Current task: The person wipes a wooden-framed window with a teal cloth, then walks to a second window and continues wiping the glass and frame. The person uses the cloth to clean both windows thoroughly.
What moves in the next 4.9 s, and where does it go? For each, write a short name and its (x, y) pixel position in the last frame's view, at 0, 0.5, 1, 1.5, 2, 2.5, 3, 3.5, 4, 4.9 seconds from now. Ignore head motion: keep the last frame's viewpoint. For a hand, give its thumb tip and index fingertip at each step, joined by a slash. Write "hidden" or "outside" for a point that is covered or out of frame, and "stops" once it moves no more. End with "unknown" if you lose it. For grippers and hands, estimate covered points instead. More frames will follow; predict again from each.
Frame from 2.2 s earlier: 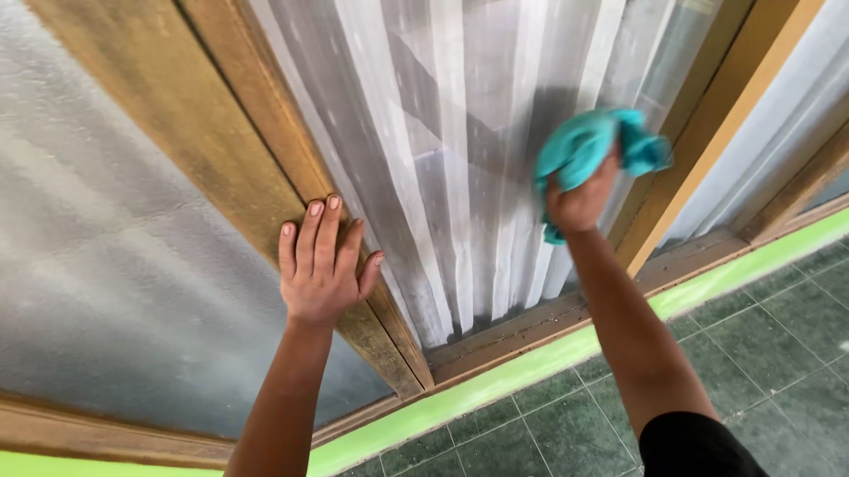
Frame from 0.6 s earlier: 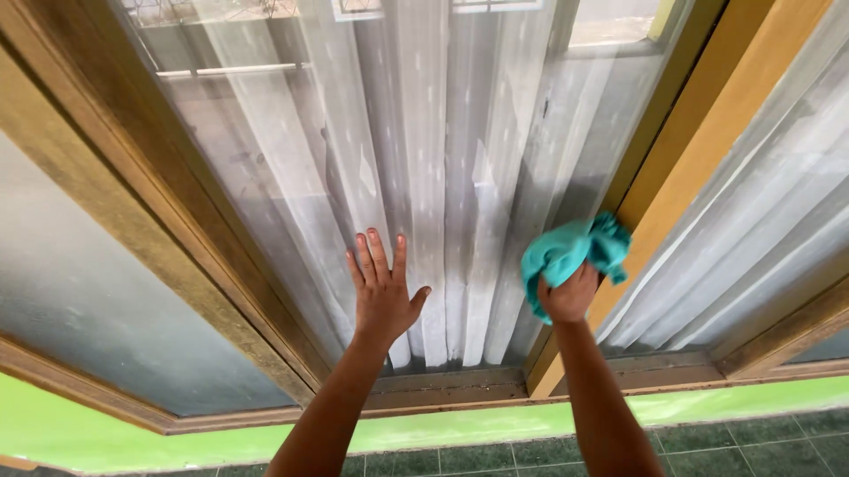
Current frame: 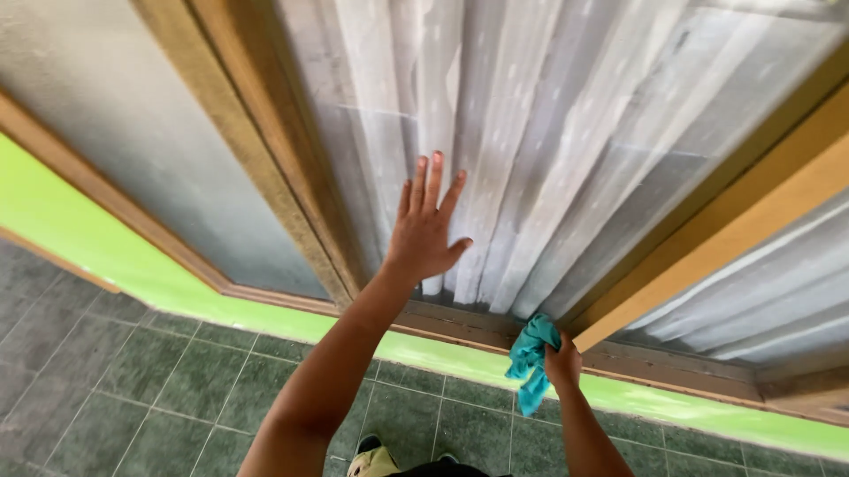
teal cloth: (533, 355) (433, 301) (354, 155) (420, 290) (589, 220) (559, 275) (524, 434) (620, 428) outside outside
left hand: (467, 245)/(464, 171) (439, 294)/(433, 290) (366, 162)/(343, 136) (413, 287)/(405, 282) (420, 318)/(431, 306) (392, 383)/(401, 381) (467, 409)/(464, 391) (592, 422)/(593, 413) (740, 461)/(740, 443) outside
right hand: (546, 342)/(555, 330) (442, 327)/(445, 279) (652, 237)/(675, 204) (520, 322)/(529, 290) (603, 242)/(627, 191) (574, 305)/(586, 278) (535, 438)/(551, 421) outside/(658, 460) outside/(741, 463) outside

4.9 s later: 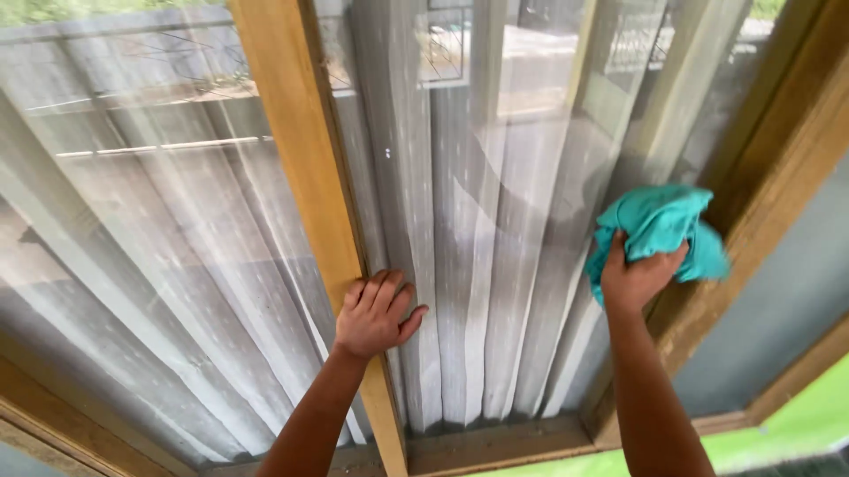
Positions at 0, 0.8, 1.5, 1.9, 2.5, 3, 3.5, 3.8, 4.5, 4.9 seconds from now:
teal cloth: (657, 231) (627, 247) (622, 225) (591, 261) (610, 240) (600, 275) (604, 256) (603, 266) (559, 300) (493, 143)
left hand: (424, 307)/(410, 290) (419, 289)/(405, 277) (418, 291)/(402, 279) (424, 289)/(406, 277) (423, 287)/(407, 274) (423, 290)/(407, 277) (422, 295)/(406, 281) (424, 292)/(407, 279) (420, 295)/(406, 279) (365, 275)/(336, 245)
right hand: (618, 233)/(663, 222) (606, 266)/(614, 251) (586, 236)/(601, 228) (562, 271)/(572, 255) (587, 252)/(594, 243) (575, 284)/(577, 268) (572, 270)/(580, 254) (571, 279)/(581, 265) (533, 311)/(538, 298) (425, 187)/(443, 151)

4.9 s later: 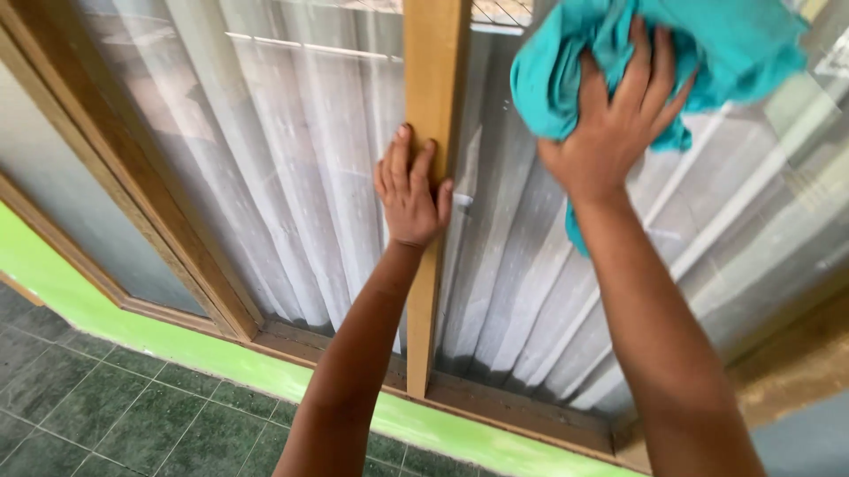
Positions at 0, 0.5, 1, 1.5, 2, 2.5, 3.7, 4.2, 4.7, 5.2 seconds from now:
teal cloth: (643, 60) (493, 236) (531, 79) (512, 225) (673, 166) (611, 246) (675, 377) (615, 335) (525, 257) outside
left hand: (448, 178)/(431, 140) (440, 184)/(425, 142) (433, 184)/(423, 145) (451, 183)/(425, 141) (452, 189)/(431, 146) (562, 217)/(562, 172) (572, 222)/(572, 177) (573, 253)/(565, 195) (522, 258)/(507, 220) outside
right hand: (543, 95)/(578, 59) (471, 258)/(460, 249) (470, 125)/(481, 95) (505, 242)/(489, 233) (604, 197)/(614, 174) (579, 275)/(588, 238) (660, 387)/(662, 383) (617, 325)/(633, 332) (646, 279)/(672, 255) (671, 209)/(786, 133)

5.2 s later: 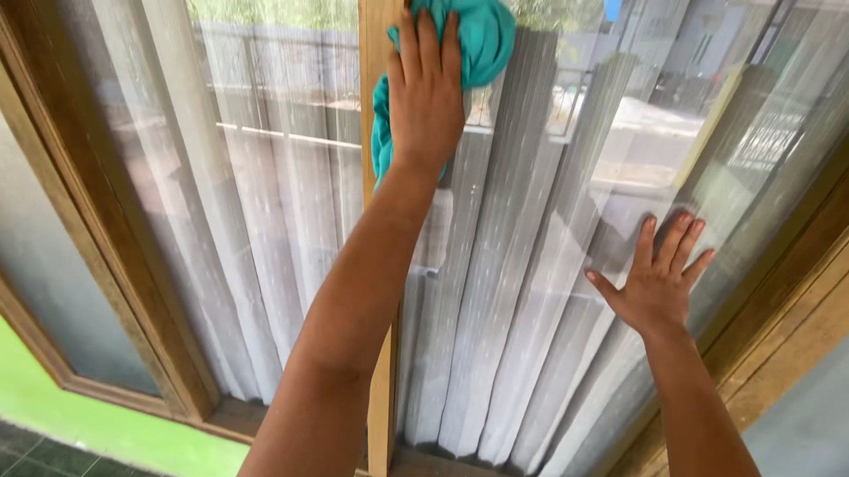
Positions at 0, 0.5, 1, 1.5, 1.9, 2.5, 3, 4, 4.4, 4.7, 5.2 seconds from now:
teal cloth: (454, 50) (437, 233) (413, 475) (474, 203) (457, 317) (506, 238) (463, 309) (486, 266) (455, 361) (448, 388) (490, 459)
left hand: (437, 66)/(450, 16) (435, 249)/(428, 234) (408, 469)/(410, 445) (464, 227)/(467, 175) (457, 330)/(453, 313) (496, 258)/(496, 225) (454, 317)/(460, 303) (491, 272)/(485, 257) (450, 363)/(455, 360) (441, 404)/(446, 392) (485, 439)/(477, 439)
right hand: (585, 274)/(655, 215) (590, 282)/(661, 224) (580, 284)/(646, 228) (578, 278)/(642, 234) (589, 278)/(646, 228) (589, 279)/(645, 229) (587, 299)/(626, 264) (588, 313)/(623, 280) (586, 313)/(622, 280) (582, 311)/(617, 279) (502, 444)/(519, 407)

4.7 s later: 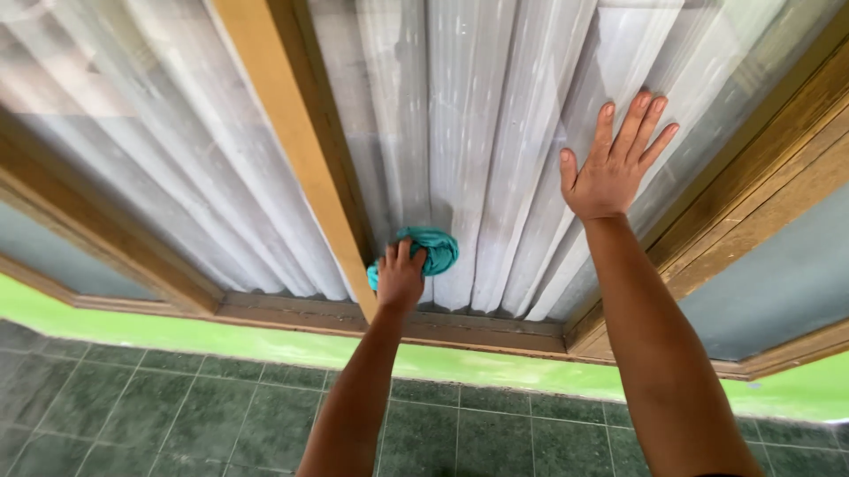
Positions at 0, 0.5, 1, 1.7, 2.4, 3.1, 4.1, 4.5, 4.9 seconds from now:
teal cloth: (422, 253) (467, 314) (611, 137) (569, 204) (676, 55) (763, 58) outside outside outside
left hand: (417, 269)/(420, 257) (461, 298)/(456, 296) (475, 166)/(469, 128) (509, 135)/(505, 78) (510, 132)/(506, 78) (514, 134)/(509, 78) (542, 236)/(533, 198) (732, 302)/(768, 261) (840, 203)/outside
right hand: (562, 148)/(609, 97) (476, 302)/(495, 264) (603, 172)/(620, 146) (524, 203)/(540, 183) (618, 38)/outside (748, 43)/outside (715, 453)/(733, 444) outside outside

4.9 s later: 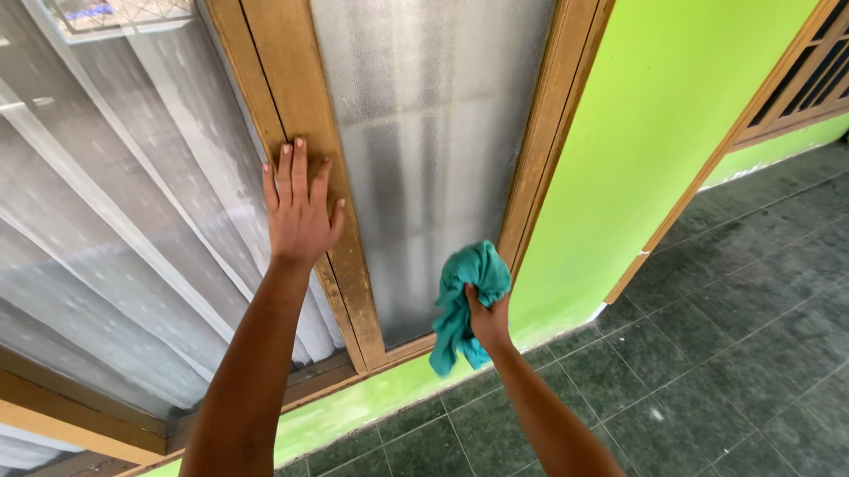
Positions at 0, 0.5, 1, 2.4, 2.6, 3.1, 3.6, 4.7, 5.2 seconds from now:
teal cloth: (470, 294) (376, 134) (456, 109) (402, 164) (414, 209) (485, 192) (399, 141) (465, 266) (398, 256)
left hand: (341, 199)/(329, 161) (343, 185)/(327, 152) (351, 181)/(333, 149) (343, 186)/(329, 150) (343, 187)/(330, 150) (342, 190)/(329, 152) (343, 189)/(331, 155) (354, 195)/(336, 163) (354, 193)/(337, 160)
right hand: (467, 286)/(474, 270) (345, 143)/(379, 112) (438, 114)/(485, 80) (356, 168)/(375, 143) (372, 206)/(382, 190) (469, 181)/(502, 168) (377, 135)/(392, 108) (463, 247)/(465, 251) (371, 255)/(387, 232)

